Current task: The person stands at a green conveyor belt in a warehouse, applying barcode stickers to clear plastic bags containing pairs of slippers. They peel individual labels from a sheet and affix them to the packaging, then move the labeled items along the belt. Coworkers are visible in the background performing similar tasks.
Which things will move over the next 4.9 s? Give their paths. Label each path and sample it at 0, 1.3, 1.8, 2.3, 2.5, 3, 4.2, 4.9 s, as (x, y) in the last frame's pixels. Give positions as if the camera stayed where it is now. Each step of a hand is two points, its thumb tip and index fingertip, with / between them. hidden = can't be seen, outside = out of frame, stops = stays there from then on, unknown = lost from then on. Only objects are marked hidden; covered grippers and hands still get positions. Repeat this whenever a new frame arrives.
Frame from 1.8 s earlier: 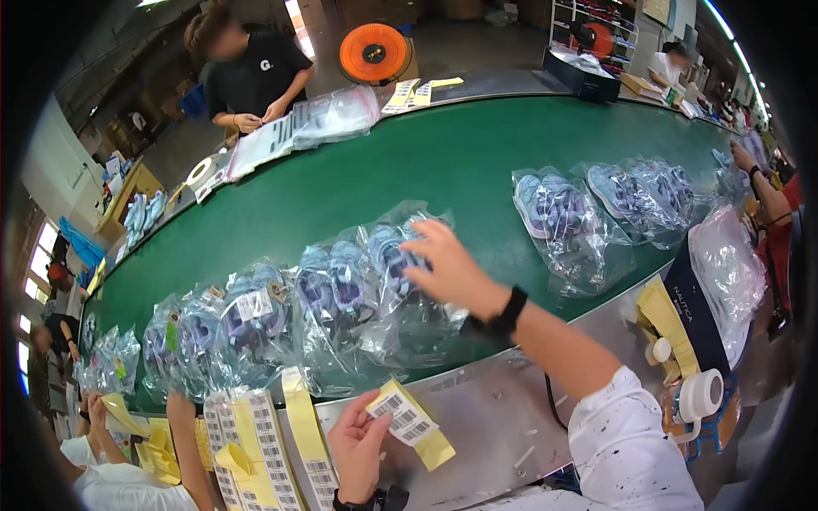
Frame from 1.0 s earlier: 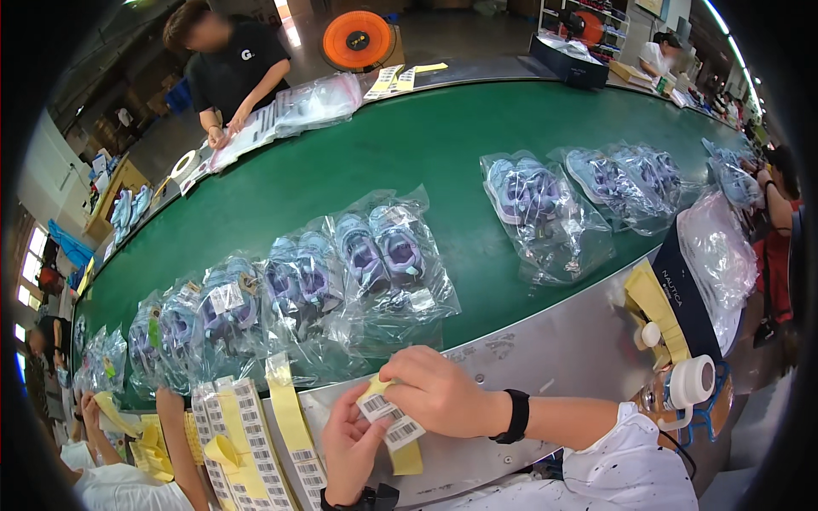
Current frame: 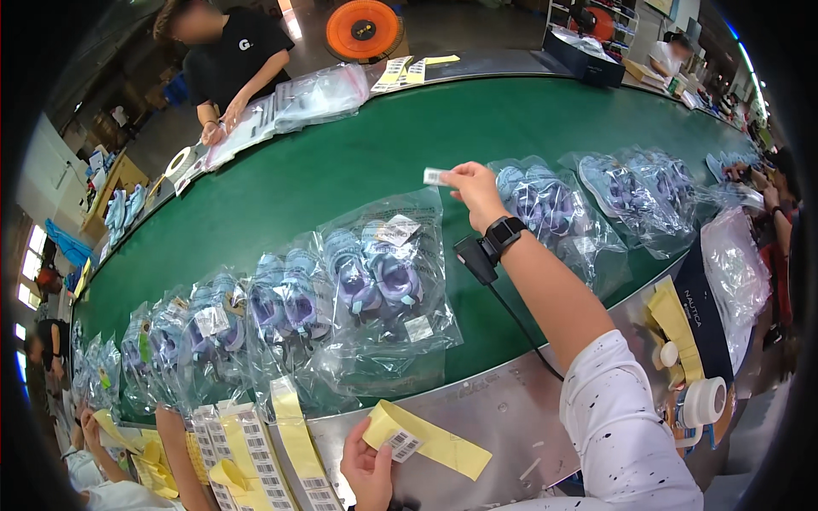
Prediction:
short barcode strip with yellow backing: (426, 438) (432, 440) (444, 434) (475, 409) (463, 410) (479, 433) (481, 438) (493, 430)
bagged pair of blue slippers: (550, 215) (454, 260) (449, 265) stops
white barcode sticker: (437, 178) hidden hidden hidden hidden hidden (304, 238) (304, 238)
white barcode sticker: (397, 441) (417, 432) (461, 433) (476, 435) (461, 440) (513, 159) (455, 185) (440, 204)
white barcode sticker: (406, 450) (424, 440) (458, 439) (485, 419) (486, 416) (456, 411) (461, 428) (469, 410)
left hand: (386, 446)/(365, 420) (405, 433)/(397, 416) (439, 429)/(434, 414) (466, 404)/(459, 385) (480, 412)/(458, 383) (448, 417)/(425, 393) (450, 431)/(432, 408) (459, 416)/(444, 397)
right hand: (439, 179)/(447, 175) (444, 295)/(444, 260) (471, 421)/(469, 413) (497, 393)/(497, 391) (495, 397)/(492, 393) (502, 182)/(508, 163) (451, 182)/(451, 182) (604, 172)/(606, 163)

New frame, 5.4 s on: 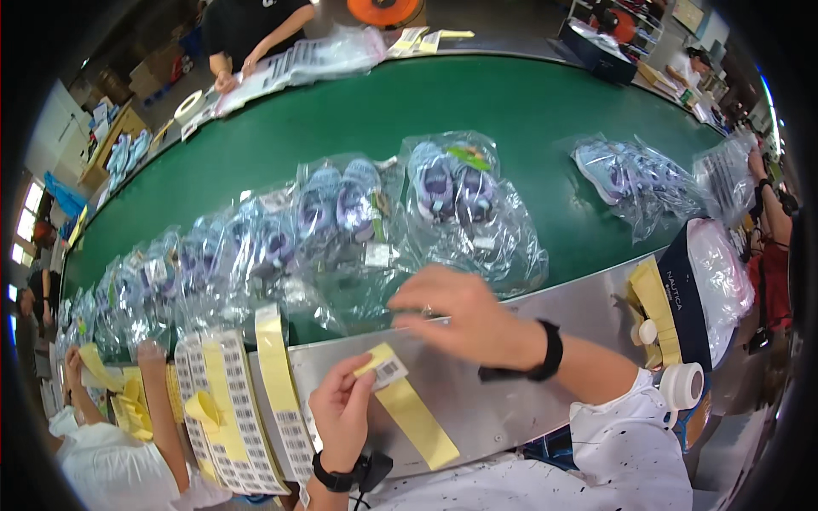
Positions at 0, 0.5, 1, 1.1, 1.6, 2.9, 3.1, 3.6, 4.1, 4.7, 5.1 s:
short barcode strip with yellow backing: (409, 406) (415, 405) (420, 364) (416, 363) (406, 421) (428, 403) (424, 397) (429, 399) (426, 418) (423, 357) (422, 389)
white barcode sticker: (387, 372) (419, 366) (427, 364) (418, 361) hidden hidden hidden (441, 369) (442, 359) (446, 373) (450, 375)
left hand: (370, 375)/(367, 357) (400, 369)/(398, 354) (414, 363)/(408, 345) (418, 367)/(409, 344) (408, 372)/(404, 357) (418, 375)/(409, 342) (423, 371)/(412, 335) (432, 378)/(423, 339) (434, 377)/(423, 333) (418, 369)/(407, 332) (417, 365)/(405, 329)
right hand: (408, 322)/(403, 298) (433, 358)/(425, 345) (442, 360)/(438, 352) (441, 358)/(434, 353) (430, 365)/(426, 353) (443, 365)/(445, 353) (452, 356)/(448, 340) (452, 360)/(449, 348) (450, 365)/(448, 345) (452, 363)/(449, 355) (459, 370)/(452, 360)

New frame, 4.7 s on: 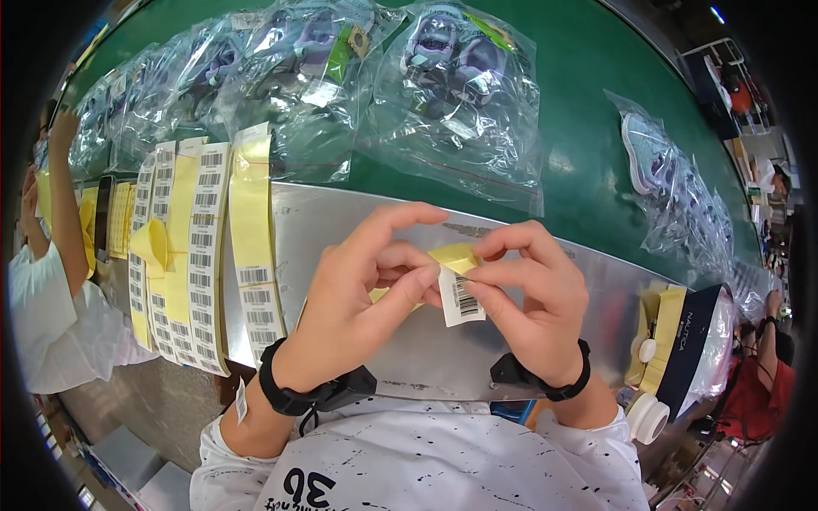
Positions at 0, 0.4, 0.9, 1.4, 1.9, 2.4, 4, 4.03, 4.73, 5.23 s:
short barcode strip with yellow backing: (441, 262) (423, 306) (324, 310) (398, 325) (311, 317) (238, 382) hidden hidden hidden hidden
white barcode sticker: (464, 298) (467, 307) (469, 286) (476, 312) (506, 330) (486, 326) (499, 54) (498, 41) (440, 21) (448, 23)
left hand: (428, 276)/(432, 217) (432, 271)/(434, 212) (448, 280)/(448, 288) (445, 269)/(445, 286) (442, 295)/(438, 306) (229, 421)/(234, 425) (366, 268)/(358, 231) (365, 276)/(358, 241) (388, 296)/(384, 274) (407, 304)/(405, 282)
right hand: (474, 286)/(479, 275) (480, 300)/(483, 285) (489, 287)/(489, 273) (526, 311)/(517, 309) (571, 293)/(563, 300) (577, 242)/(559, 240) (507, 62)/(504, 71) (508, 46)/(507, 55) (446, 23)/(456, 25) (458, 26)/(481, 25)

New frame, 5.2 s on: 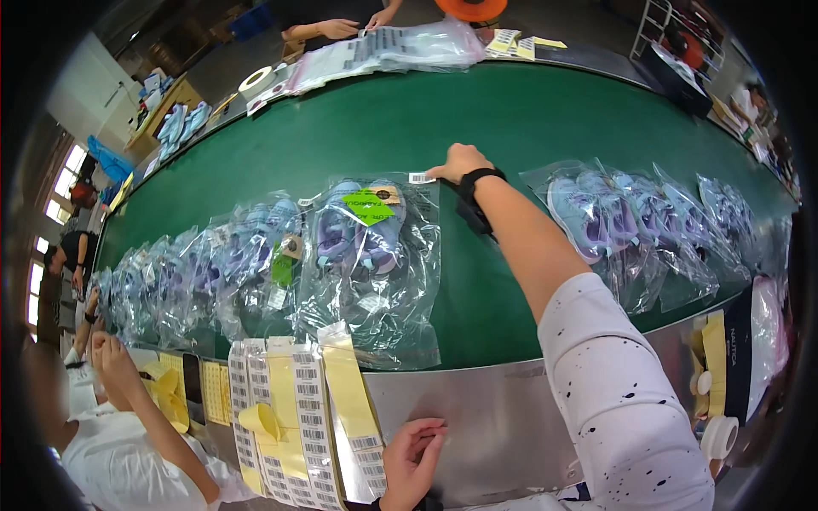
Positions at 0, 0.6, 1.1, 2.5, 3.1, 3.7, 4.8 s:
long strip of barcode labels: hidden (327, 458) (324, 451) (322, 453) outside (306, 465) (395, 466)
white barcode sticker: (422, 178) (340, 251) stops
left hand: (439, 438)/(435, 422) (417, 505)/(411, 487) (357, 509)/(334, 505) outside outside outside/(382, 506) (264, 396)/(238, 373)
right hand: (430, 177)/(451, 163) (474, 480)/(477, 473) (429, 500)/(409, 484) (366, 494)/(340, 472) (363, 488)/(341, 458) (360, 488)/(371, 490) (400, 493)/(358, 461)

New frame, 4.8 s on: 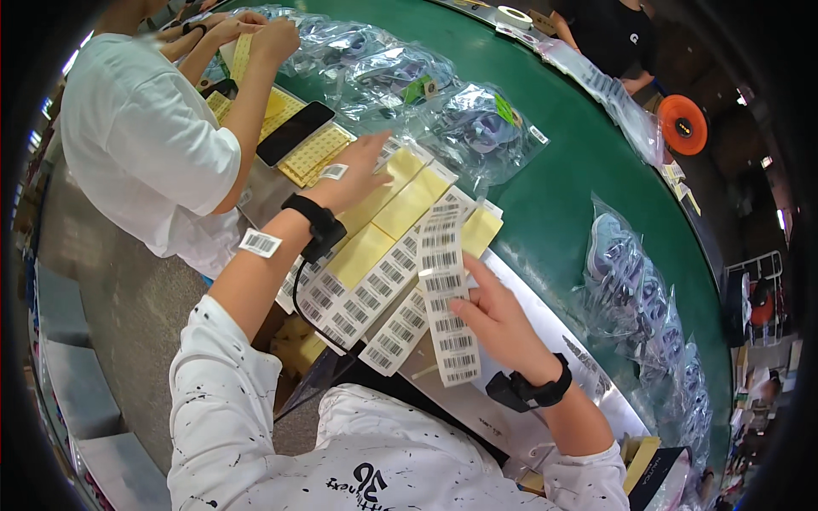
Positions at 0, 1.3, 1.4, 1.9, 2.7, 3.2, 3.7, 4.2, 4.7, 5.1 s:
bagged pair of blue slippers: hidden (668, 342) (668, 342) (668, 342) (668, 342) (668, 342) (668, 342) (668, 342) (668, 342) (651, 339)
long strip of barcode labels: (447, 294) (555, 369) (562, 390) (566, 396) (574, 399) (547, 397) (564, 406) (569, 412) stops
white barcode sticker: hidden (589, 312) (599, 348) (591, 357) (595, 353) (645, 340) (667, 333) (661, 336) (676, 345) (676, 345)
white barcode sticker: hidden hidden hidden hidden hidden (536, 350) (549, 361) (555, 370) (556, 375) (563, 373)
left hand: (384, 167)/(387, 136) (570, 334)/(571, 326) (579, 367)/(580, 361) (581, 362)/(590, 343) (575, 360)/(583, 347) (548, 355)/(553, 320) (571, 364)/(572, 333) (576, 374)/(577, 342) (570, 381)/(578, 341) (576, 376)/(584, 343)
right hand: (460, 306)/(452, 257) (541, 411)/(534, 407) (592, 372)/(578, 377) (583, 372)/(578, 383) (601, 378)/(613, 363) (695, 352)/(693, 351) (661, 332)/(660, 336) (657, 339)/(662, 343) (670, 332)/(666, 331) (634, 312)/(640, 301)

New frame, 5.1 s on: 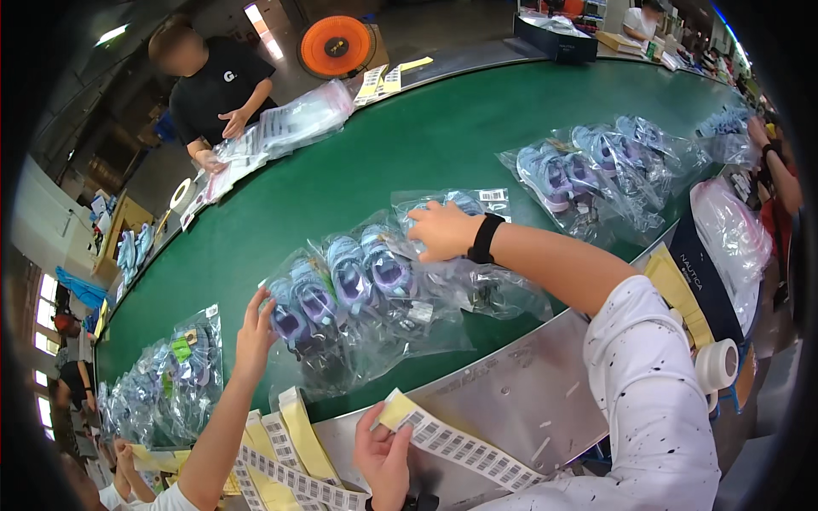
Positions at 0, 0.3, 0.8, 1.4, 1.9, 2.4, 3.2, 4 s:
bagged pair of blue slippers: (463, 245) (504, 220) (502, 208) stops
long strip of barcode labels: (456, 445) (448, 450) (426, 459) (411, 435) (398, 432) (415, 432) (412, 441) (455, 442)
white barcode sticker: (413, 422) (402, 415) (390, 419) (214, 309) (239, 271) (244, 287) (215, 322) (215, 322)
white barcode sticker: hidden hidden hidden (380, 423) (378, 427) (391, 422) hidden (340, 286)
left hand: (406, 428)/(377, 401) (390, 425)/(377, 406) (392, 428)/(385, 409) (377, 433)/(344, 413) (382, 433)/(348, 410) (394, 433)/(360, 408) (382, 435)/(368, 420) (407, 430)/(384, 409)
right hand: (423, 255)/(417, 236) (470, 206)/(463, 196) (406, 413)/(399, 404) (251, 314)/(244, 291) (254, 295)/(252, 266) (250, 282)/(258, 275) (271, 362)/(276, 356) (361, 291)/(367, 292)

